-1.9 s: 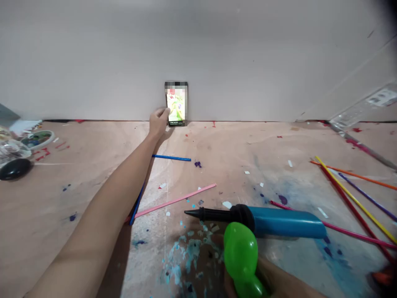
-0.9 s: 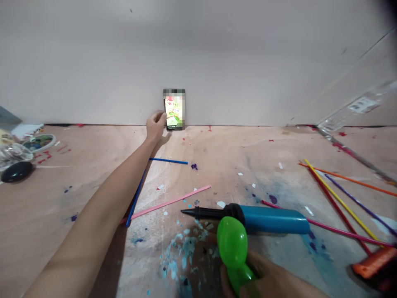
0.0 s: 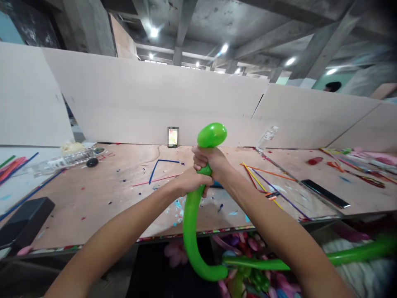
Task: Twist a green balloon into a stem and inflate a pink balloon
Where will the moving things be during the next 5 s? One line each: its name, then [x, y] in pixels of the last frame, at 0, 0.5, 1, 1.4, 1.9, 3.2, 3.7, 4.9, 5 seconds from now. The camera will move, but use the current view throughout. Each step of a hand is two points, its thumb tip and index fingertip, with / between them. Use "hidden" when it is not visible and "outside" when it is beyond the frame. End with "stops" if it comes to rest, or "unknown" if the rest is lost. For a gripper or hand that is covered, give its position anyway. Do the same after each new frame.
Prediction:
long green balloon with bulb end: [191, 240] [213, 234] [200, 233] [218, 236] [221, 230] [265, 240] [227, 240] [226, 241] [184, 177]
right hand: [194, 151]/[206, 156] [190, 161]/[202, 162] [186, 191]/[183, 186] [195, 177]/[189, 192] [182, 184]/[184, 183] [185, 191]/[187, 183] [186, 190]/[186, 180] [190, 185]/[190, 183] [190, 184]/[191, 181]

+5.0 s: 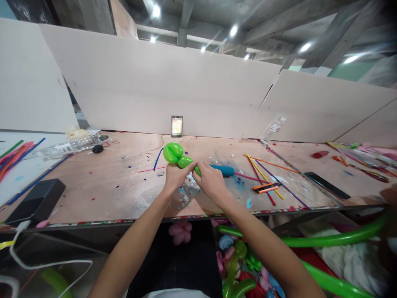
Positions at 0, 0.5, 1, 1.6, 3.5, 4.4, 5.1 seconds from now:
long green balloon with bulb end: [189, 164] [229, 214] [227, 226] [234, 217] [204, 190] [206, 169] [194, 149]
left hand: [196, 163]/[190, 169] [195, 161]/[192, 165] [196, 165]/[192, 163] [188, 165]/[183, 154] [163, 152]/[162, 149] [156, 144]/[156, 145] [170, 144]/[170, 145]
right hand: [195, 170]/[196, 168] [190, 170]/[190, 170] [191, 173]/[191, 174] [192, 175]/[196, 179] unknown

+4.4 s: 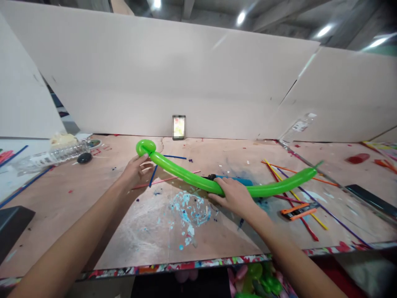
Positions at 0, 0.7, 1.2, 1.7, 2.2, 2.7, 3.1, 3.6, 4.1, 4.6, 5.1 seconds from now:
long green balloon with bulb end: [217, 189] [199, 158] [194, 161] stops
left hand: [149, 155]/[150, 155] [169, 151]/[169, 152] stops
right hand: [210, 193]/[214, 182] [187, 148]/[192, 140] [184, 139]/[186, 137] [181, 138]/[184, 138] [182, 138]/[184, 139] [182, 138]/[184, 139] [180, 132]/[184, 140] [180, 131]/[185, 140] [180, 132]/[184, 140] stops

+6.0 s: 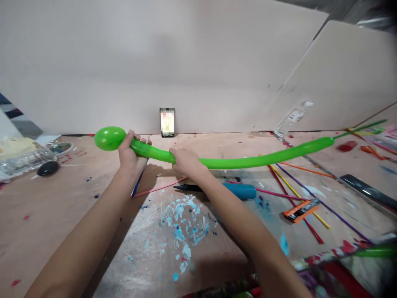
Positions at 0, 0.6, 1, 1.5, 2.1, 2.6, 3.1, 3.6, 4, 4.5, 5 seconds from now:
long green balloon with bulb end: [220, 164] [218, 163] [215, 167] [214, 170] [205, 170] [212, 162] [217, 161] [225, 164] [226, 161] [225, 169] [223, 169]
left hand: [134, 130]/[132, 137] [157, 146]/[146, 159] [153, 151]/[144, 164] [163, 155]/[153, 169] [145, 144]/[131, 160] [131, 137]/[125, 153] [140, 148]/[131, 163] [135, 144]/[126, 161] [149, 147]/[135, 164] [149, 149]/[136, 165] [161, 151]/[144, 169]
right hand: [176, 164]/[172, 157] [165, 170]/[165, 166] [159, 167]/[160, 169] [161, 171]/[160, 174] [166, 171]/[163, 165] [174, 166]/[171, 161] [167, 162]/[166, 160] [174, 169]/[173, 166] [164, 173]/[167, 170] [168, 171]/[162, 165] [161, 173]/[161, 170]

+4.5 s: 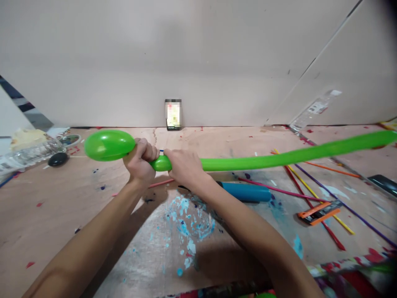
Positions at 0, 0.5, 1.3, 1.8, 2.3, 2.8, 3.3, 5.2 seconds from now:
long green balloon with bulb end: [236, 164] [234, 165] [213, 173] [213, 169] [218, 170] [239, 176] [207, 187] [226, 192]
blue and black hand pump: [231, 190] [231, 190] [231, 190] [231, 190] [231, 190] [231, 190] [224, 215] [256, 223]
left hand: [152, 141]/[139, 158] [164, 143]/[147, 163] [159, 143]/[144, 165] [144, 128]/[132, 159] [154, 137]/[152, 152] [152, 140]/[146, 152] [162, 146]/[162, 149] [159, 143]/[158, 149]
right hand: [173, 165]/[167, 159] [166, 167]/[166, 164] [161, 171]/[164, 171] [161, 167]/[162, 164] [165, 167]/[165, 162] [161, 176]/[166, 164] [170, 126]/[175, 112] [227, 232]/[221, 227]

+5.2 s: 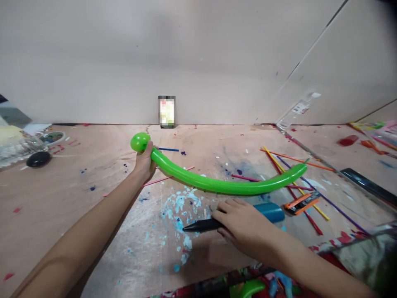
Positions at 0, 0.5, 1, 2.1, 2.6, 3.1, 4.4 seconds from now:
long green balloon with bulb end: [220, 187] [213, 177] [209, 175] [207, 175] [202, 143] [208, 156] [199, 160]
blue and black hand pump: [248, 215] [227, 191] [227, 191] [221, 193] [233, 193] stops
left hand: [153, 140]/[152, 146] [151, 141]/[151, 147] [147, 138]/[147, 146] [152, 140]/[150, 144] [128, 118]/[125, 133] [143, 131]/[132, 153] unknown

